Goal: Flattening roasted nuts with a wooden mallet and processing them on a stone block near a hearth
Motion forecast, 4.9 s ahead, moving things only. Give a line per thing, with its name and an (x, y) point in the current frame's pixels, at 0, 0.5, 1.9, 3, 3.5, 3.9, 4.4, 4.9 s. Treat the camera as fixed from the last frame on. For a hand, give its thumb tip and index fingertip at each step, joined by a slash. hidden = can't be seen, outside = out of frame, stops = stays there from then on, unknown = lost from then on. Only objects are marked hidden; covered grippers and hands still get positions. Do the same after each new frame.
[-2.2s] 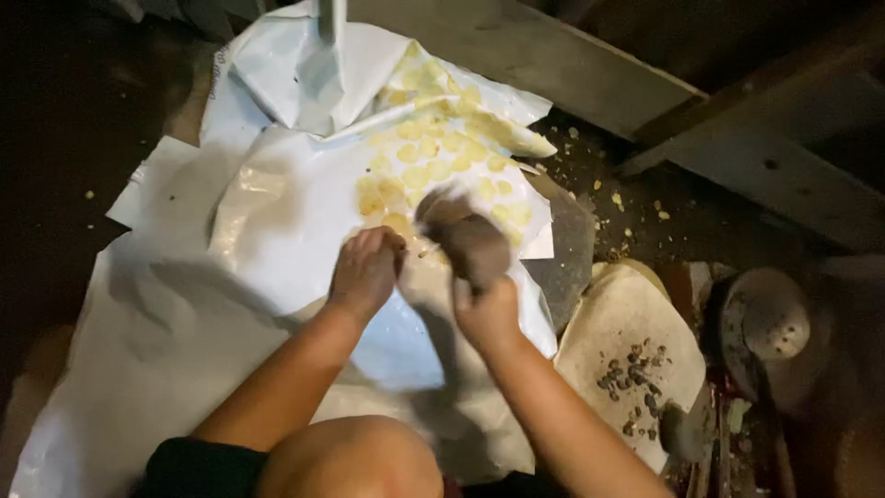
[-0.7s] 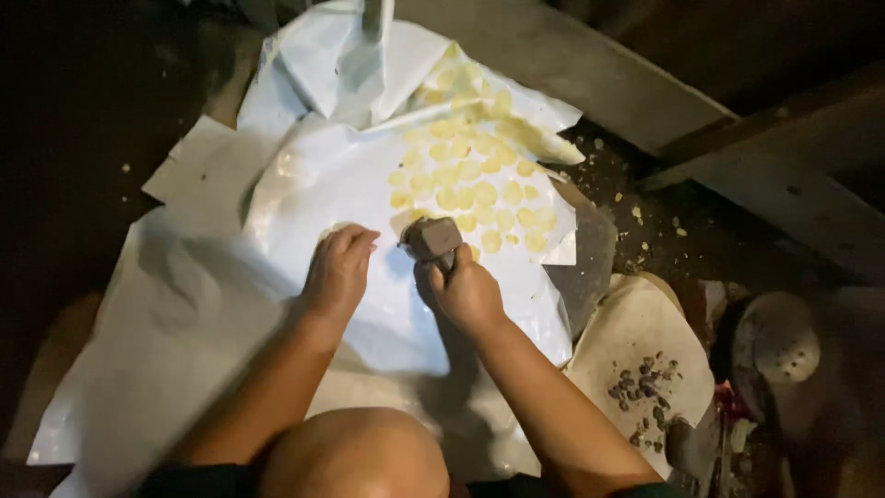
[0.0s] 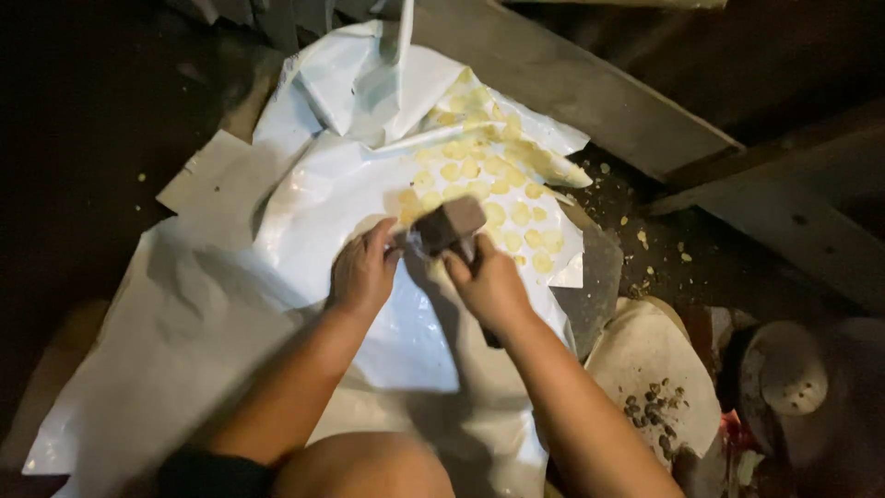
dark brown mallet: (454, 238) (413, 241) (512, 302) (512, 302) (505, 283) (520, 291) stops
white plastic sheet with flattened yellow chips: (401, 235) (401, 235) (423, 241) hidden hidden (389, 201) stops
left hand: (398, 254)/(393, 219) (362, 244)/(363, 216) (306, 165)/(283, 158) unknown
right hand: (445, 262)/(467, 259) (415, 271)/(436, 264) (578, 218)/(593, 229) (556, 325)/(564, 321) (493, 320)/(512, 310) (517, 346)/(527, 330) (667, 400)/(665, 386) (683, 477)/(704, 451)

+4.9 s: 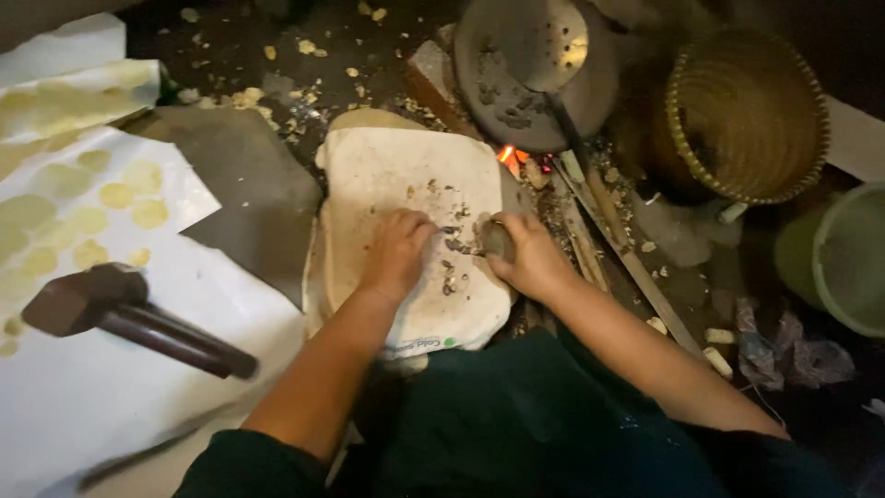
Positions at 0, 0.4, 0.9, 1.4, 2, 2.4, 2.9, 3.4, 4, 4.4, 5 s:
round grey stone: (495, 241) (477, 264) (487, 264) (487, 264) (487, 264) (487, 264) (476, 258) (471, 274) (443, 218) (465, 231) (462, 241)
perforated metal ladle: (548, 46) (548, 46) (546, 45) (533, 80) (580, 36) (551, 43) stops
left hand: (430, 237)/(437, 231) (426, 253)/(429, 226) (438, 266)/(434, 237) (424, 247)/(421, 226) (424, 243)/(420, 225) (423, 239)/(419, 227) (424, 246)/(423, 230) (421, 247)/(419, 230) (420, 249)/(417, 233) (431, 270)/(426, 261) (413, 269)/(416, 252)
right hand: (490, 260)/(493, 219) (476, 294)/(473, 239) (592, 178)/(595, 171) (609, 186)/(607, 201) (625, 188)/(636, 158) (626, 212)/(635, 180) (472, 285)/(467, 236) (472, 295)/(471, 253) (444, 234)/(455, 202) (459, 228)/(477, 212) (456, 247)/(467, 219)

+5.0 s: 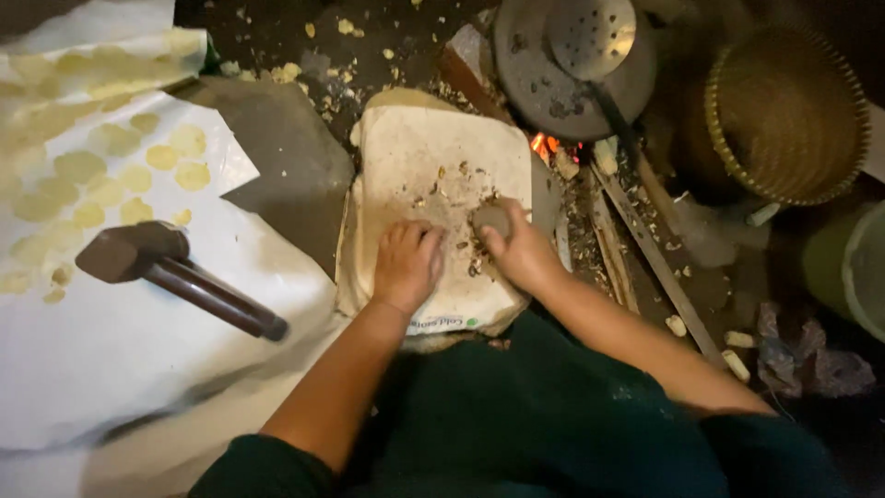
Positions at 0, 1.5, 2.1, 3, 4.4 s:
round grey stone: (489, 221) (479, 226) (462, 223) (465, 220) (453, 220)
right hand: (484, 227)/(496, 201) (478, 250)/(480, 213) (466, 239)/(463, 207) (470, 240)/(477, 212) (461, 238)/(462, 203)

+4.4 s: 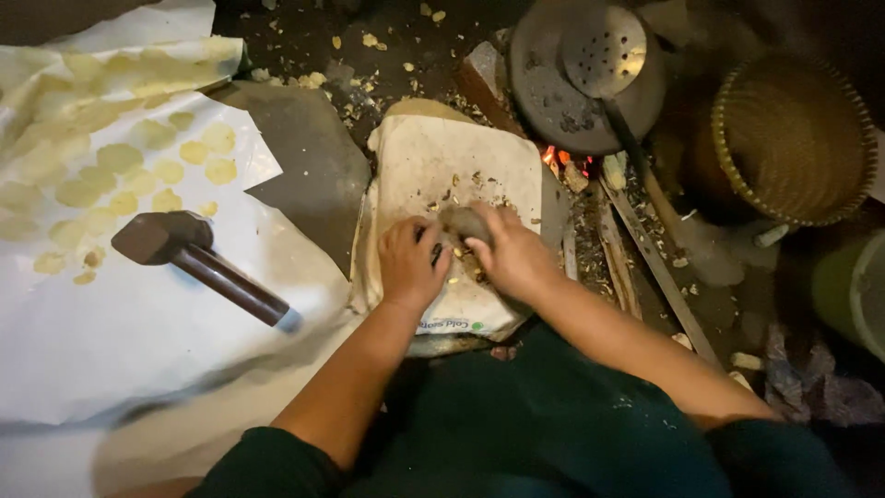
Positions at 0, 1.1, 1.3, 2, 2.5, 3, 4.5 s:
round grey stone: (465, 224) (461, 218) (467, 215) (453, 223) (447, 211) (454, 169) (454, 169)
left hand: (447, 248)/(441, 230) (437, 245)/(436, 230) (435, 247)/(436, 236) (445, 245)/(435, 222) (446, 252)/(435, 225) (435, 241)/(434, 225) (452, 284)/(463, 280)
right hand: (471, 242)/(473, 209) (469, 237)/(471, 209) (470, 232)/(474, 205) (461, 237)/(462, 207) (460, 228)/(450, 204) (472, 206)/(470, 197) (473, 269)/(474, 265)

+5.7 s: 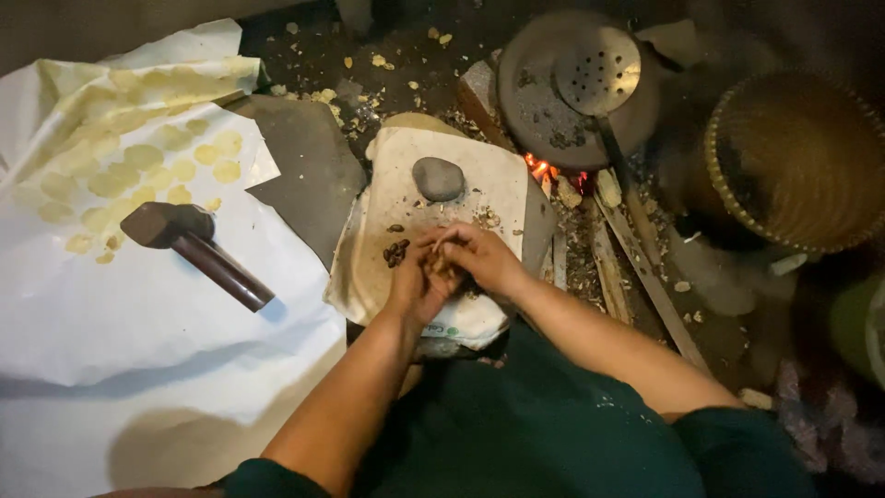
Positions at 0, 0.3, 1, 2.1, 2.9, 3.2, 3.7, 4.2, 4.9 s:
dark brown mallet: (188, 243) (188, 243) (175, 237) (163, 228) (164, 208) (142, 220) (180, 247) (153, 249) outside
handful of yellow nut kernels: (438, 266) (432, 260) (125, 246) hidden (108, 272) (102, 273) (92, 274) (81, 275) (153, 263)
left hand: (436, 237)/(444, 240) (439, 230)/(450, 240) (148, 246)/(142, 238) (193, 253)/(144, 220) (137, 266)/(128, 257) (165, 256)/(157, 253) (156, 267)/(135, 260) (118, 281)/(111, 272) (172, 267)/(162, 262)
right hand: (441, 246)/(436, 243) (487, 263)/(491, 249) (196, 258)/(225, 238) (211, 242)/(237, 227) (201, 226)/(234, 214) (186, 240)/(218, 230) (218, 265)/(246, 247) (198, 268)/(229, 254) (88, 248)/(120, 262)

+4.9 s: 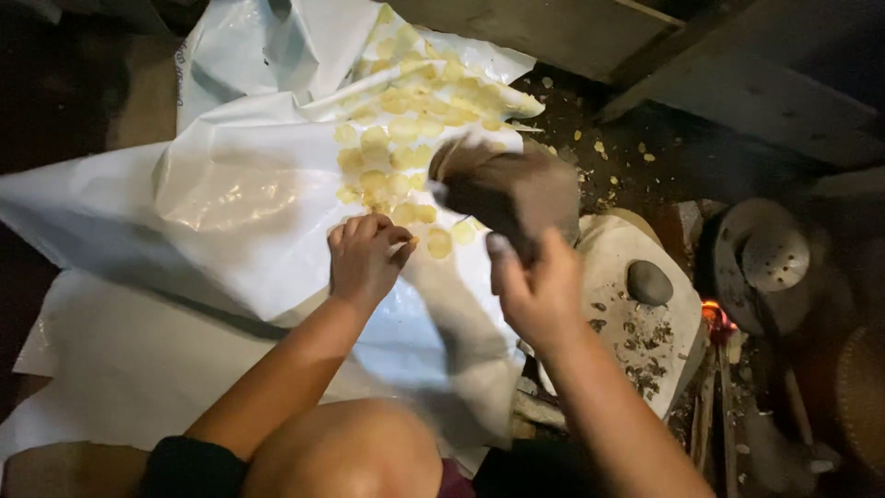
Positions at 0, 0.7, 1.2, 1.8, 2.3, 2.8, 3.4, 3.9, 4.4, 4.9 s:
dark brown mallet: (509, 196) (437, 208) (429, 215) (460, 197) (403, 202) (399, 188) (371, 210) (365, 210) (345, 224) (382, 184)
handful of yellow nut kernels: (412, 242) (375, 241) (346, 240) hidden hidden hidden hidden hidden hidden hidden
left hand: (406, 247)/(403, 239) (370, 236)/(361, 222) (346, 238)/(343, 232) (381, 244)/(378, 236) (339, 241)/(336, 227) (338, 235)/(332, 231) (317, 247)/(319, 235) (316, 233)/(321, 221) (310, 259)/(303, 247) (333, 253)/(318, 224)
right hand: (484, 244)/(488, 263) (428, 240)/(455, 230) (419, 239)/(446, 229) (434, 237)/(447, 218) (396, 233)/(424, 221) (393, 220)/(417, 205) (369, 242)/(396, 232) (364, 239)/(390, 231) (350, 249)/(373, 234) (373, 238)/(390, 236)

